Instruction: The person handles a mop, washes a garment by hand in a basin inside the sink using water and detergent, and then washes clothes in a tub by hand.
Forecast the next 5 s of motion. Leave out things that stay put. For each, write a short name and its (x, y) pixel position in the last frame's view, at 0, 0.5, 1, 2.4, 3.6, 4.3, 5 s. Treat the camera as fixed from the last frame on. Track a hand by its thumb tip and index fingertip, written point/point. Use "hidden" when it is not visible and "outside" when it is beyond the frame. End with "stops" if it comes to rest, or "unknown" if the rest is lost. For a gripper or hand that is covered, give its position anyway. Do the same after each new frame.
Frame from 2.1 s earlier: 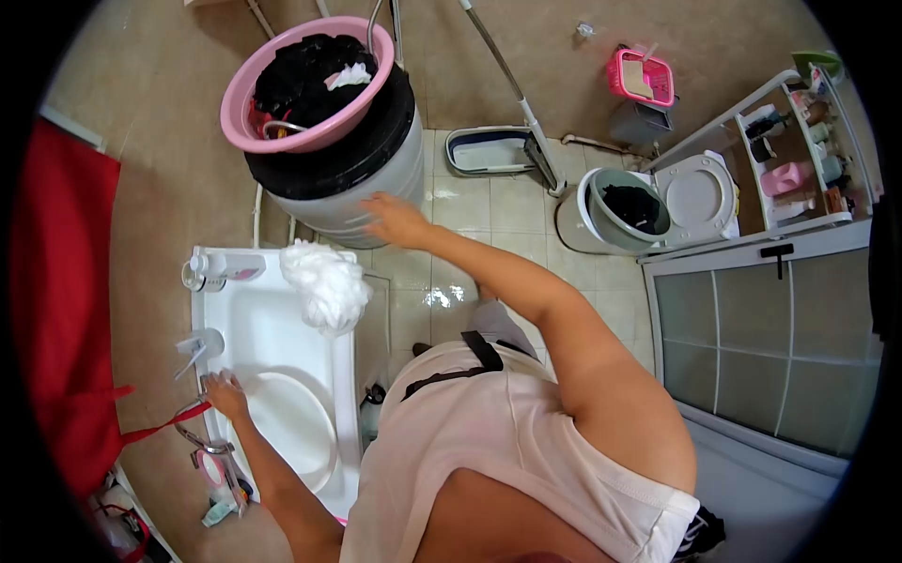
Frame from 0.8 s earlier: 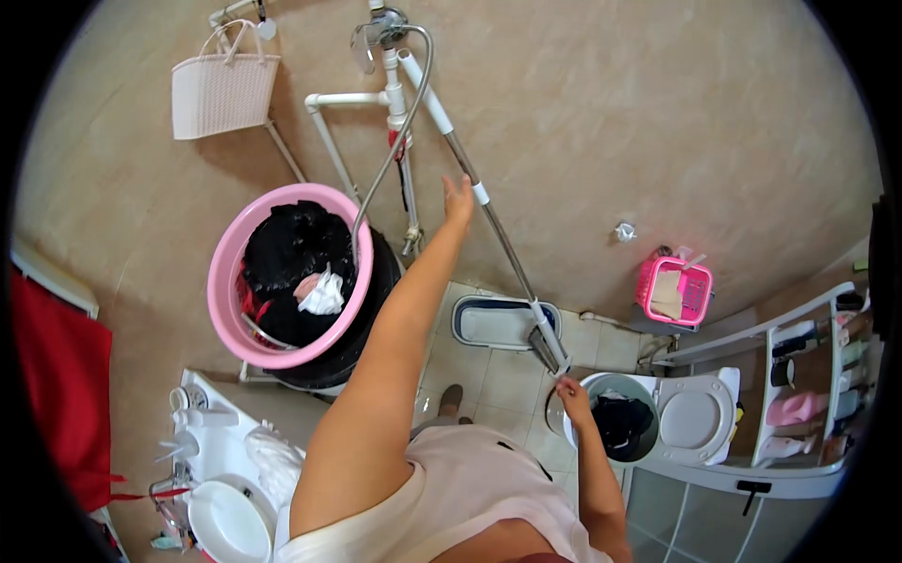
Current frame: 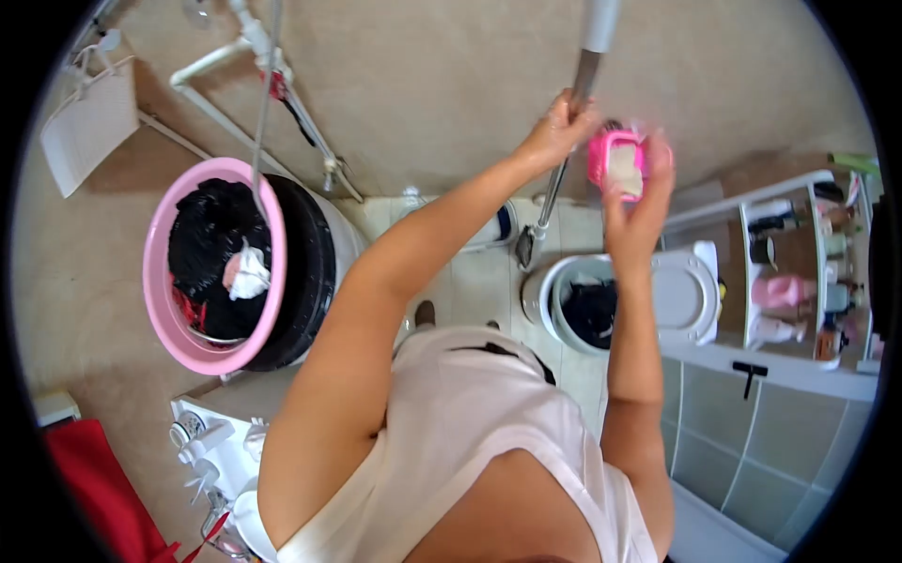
flat mop with long handle: (567, 141) (646, 251) (639, 262) (631, 284) (583, 255) (593, 208) (550, 169)
left hand: (595, 116)/(587, 116) (547, 255)/(545, 253) (528, 246)/(540, 255) (642, 272)/(644, 278) (582, 238)/(584, 247) (426, 259)/(427, 264) (361, 298)/(366, 299)
right hand: (613, 174)/(653, 136) (825, 225)/(815, 213) unknown

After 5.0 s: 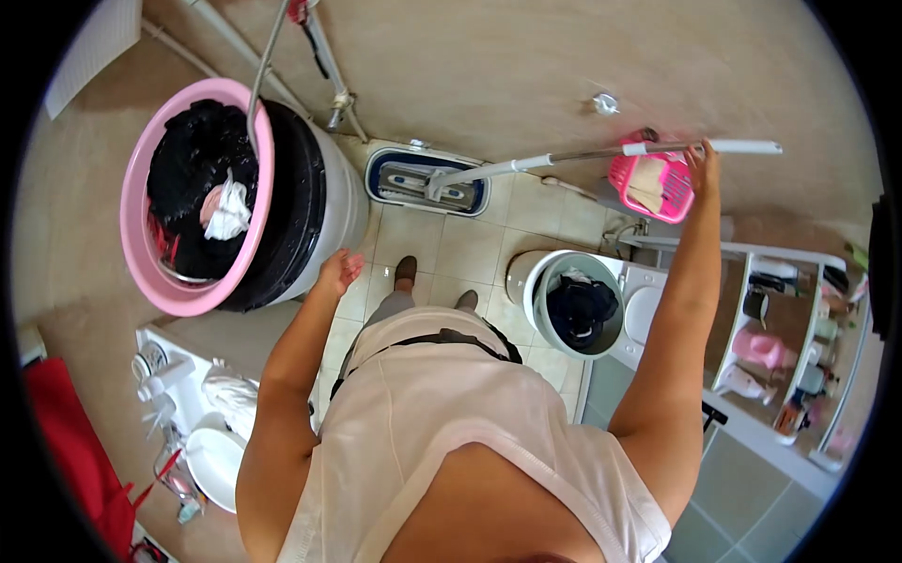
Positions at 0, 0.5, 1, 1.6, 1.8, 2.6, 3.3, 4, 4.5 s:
flat mop with long handle: (575, 156) (561, 154) (550, 153) stops
white plastic basin: (216, 467) (216, 467) (216, 467) (216, 467) (225, 477) (226, 503) (298, 540) (406, 377) (483, 253)
left hand: (345, 247)/(350, 248) (330, 317)/(336, 316) (299, 438)/(300, 431) (245, 508)/(249, 517) (239, 502)/(243, 507) (249, 522)/(246, 521) (321, 558)/(319, 557) (366, 417)/(363, 407) (424, 331)/(428, 324)
right hand: (701, 138)/(709, 141) (675, 147)/(679, 145) (534, 213)/(534, 214) (254, 475)/(246, 469) (236, 464)/(236, 444) (223, 494)/(227, 480) (310, 525)/(313, 513) (462, 367)/(465, 366) (513, 241)/(516, 247)

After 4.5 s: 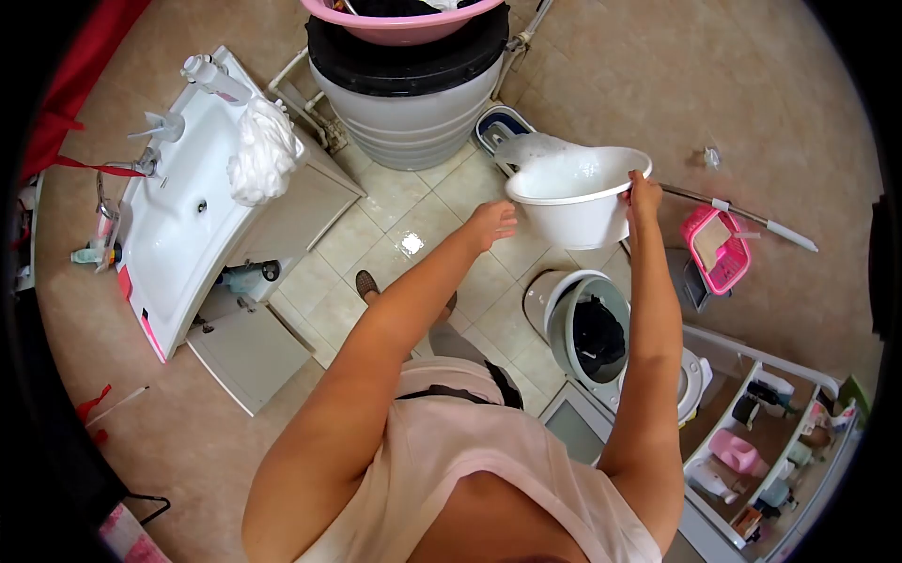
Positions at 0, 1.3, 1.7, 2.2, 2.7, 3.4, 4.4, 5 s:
white plastic basin: (578, 194) (602, 146) (420, 166) (182, 248) (160, 248) (160, 237) (168, 237) (168, 237)
left hand: (508, 203)/(509, 206) (330, 282)/(336, 281) (256, 262)/(280, 264) (140, 320)/(149, 313) (132, 306)/(135, 305) (133, 289)/(133, 294) (135, 226)/(139, 223) (151, 204)/(156, 203)
right hand: (632, 169)/(630, 178) (669, 154)/(671, 158) (552, 132)/(546, 133) (180, 201)/(188, 207) (167, 205)/(176, 214) (145, 179)/(135, 171) (156, 166)/(150, 157) (230, 166)/(225, 118)

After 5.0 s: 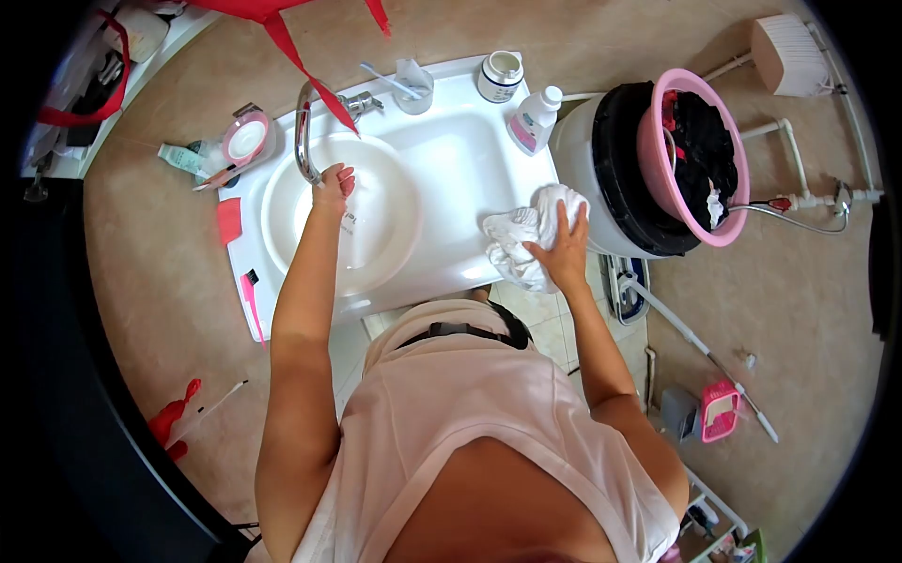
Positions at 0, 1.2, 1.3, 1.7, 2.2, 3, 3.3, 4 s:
wet white garment: (533, 236) (343, 239) (343, 239) (343, 239) (343, 239) (343, 239) (353, 228) (337, 232)
left hand: (339, 164)/(342, 165) (297, 190)/(311, 187) (299, 183)/(317, 179) (304, 170)/(333, 162) (307, 173)/(329, 163) (312, 178)/(333, 170) (338, 213)/(335, 205) (322, 224)/(324, 210)
right hand: (533, 245)/(562, 202) (322, 172)/(320, 180) (316, 170)/(314, 179) (298, 170)/(313, 186) (297, 182)/(318, 187) (308, 186)/(322, 181) (363, 199)/(366, 191) (325, 188)/(330, 201)

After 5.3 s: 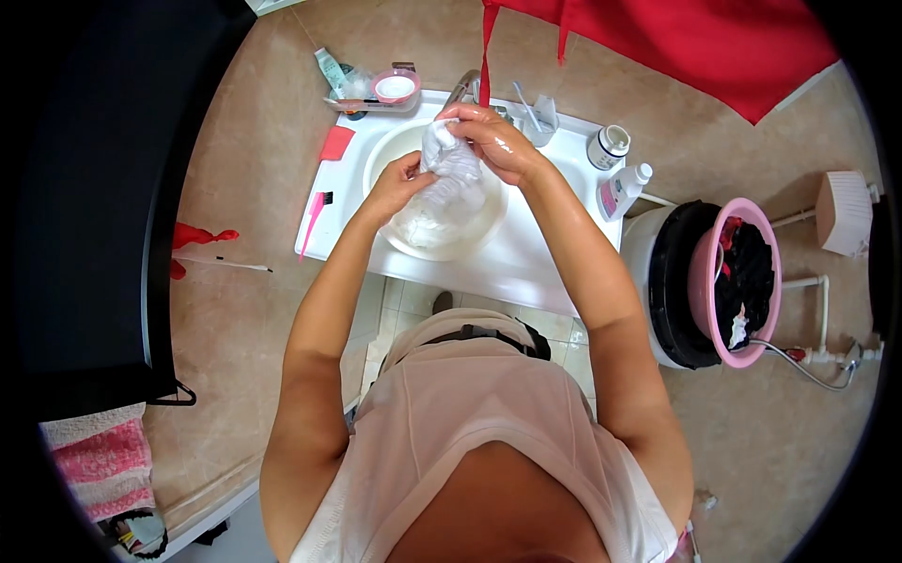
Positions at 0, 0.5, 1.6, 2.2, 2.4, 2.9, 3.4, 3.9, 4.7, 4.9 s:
wet white garment: (445, 176) (443, 173) (417, 209) (470, 196) (488, 201) (472, 160) (445, 200) (463, 222) (458, 191) (473, 207)
left hand: (436, 177)/(440, 167) (403, 143)/(402, 149) (474, 174)/(477, 174) (551, 240)/(553, 236) (510, 227)/(510, 229) (442, 167)/(455, 168) (399, 176)/(414, 173) (468, 194)/(470, 201) (488, 219)/(479, 228) (466, 192)/(459, 206)
right hand: (451, 129)/(439, 127) (481, 133)/(470, 129) (440, 216)/(443, 210) (493, 168)/(476, 171) (495, 152)/(475, 155) (469, 101)/(438, 105) (423, 200)/(411, 169) (437, 214)/(424, 201) (454, 164)/(447, 149) (459, 173)/(446, 166)

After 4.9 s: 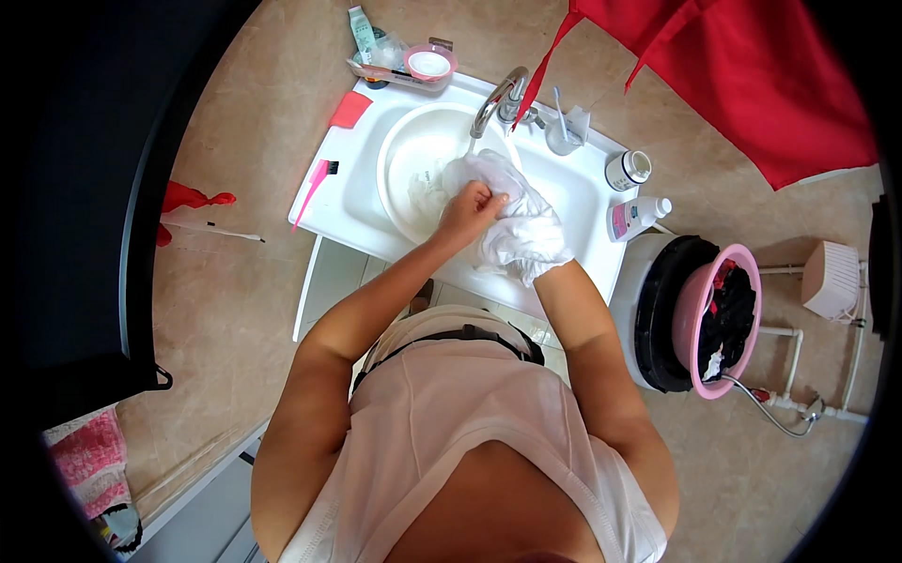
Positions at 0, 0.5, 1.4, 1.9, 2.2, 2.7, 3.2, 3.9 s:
wet white garment: (507, 214) (504, 207) (511, 206) (499, 197) (465, 195) (486, 182) (431, 184) (450, 176)
left hand: (498, 194)/(486, 206) (543, 254)/(522, 256) (520, 286)/(496, 284) (473, 211)/(469, 202) (425, 165)/(429, 160) (391, 167)/(405, 170) (433, 143)/(442, 145) (451, 206)/(424, 189)
right hand: (492, 172)/(478, 161) (502, 190)/(490, 175) (510, 177)/(503, 160) (493, 177)/(493, 163) (481, 197)/(480, 184) (583, 118)/(576, 115) (445, 202)/(448, 180) (474, 143)/(461, 145)

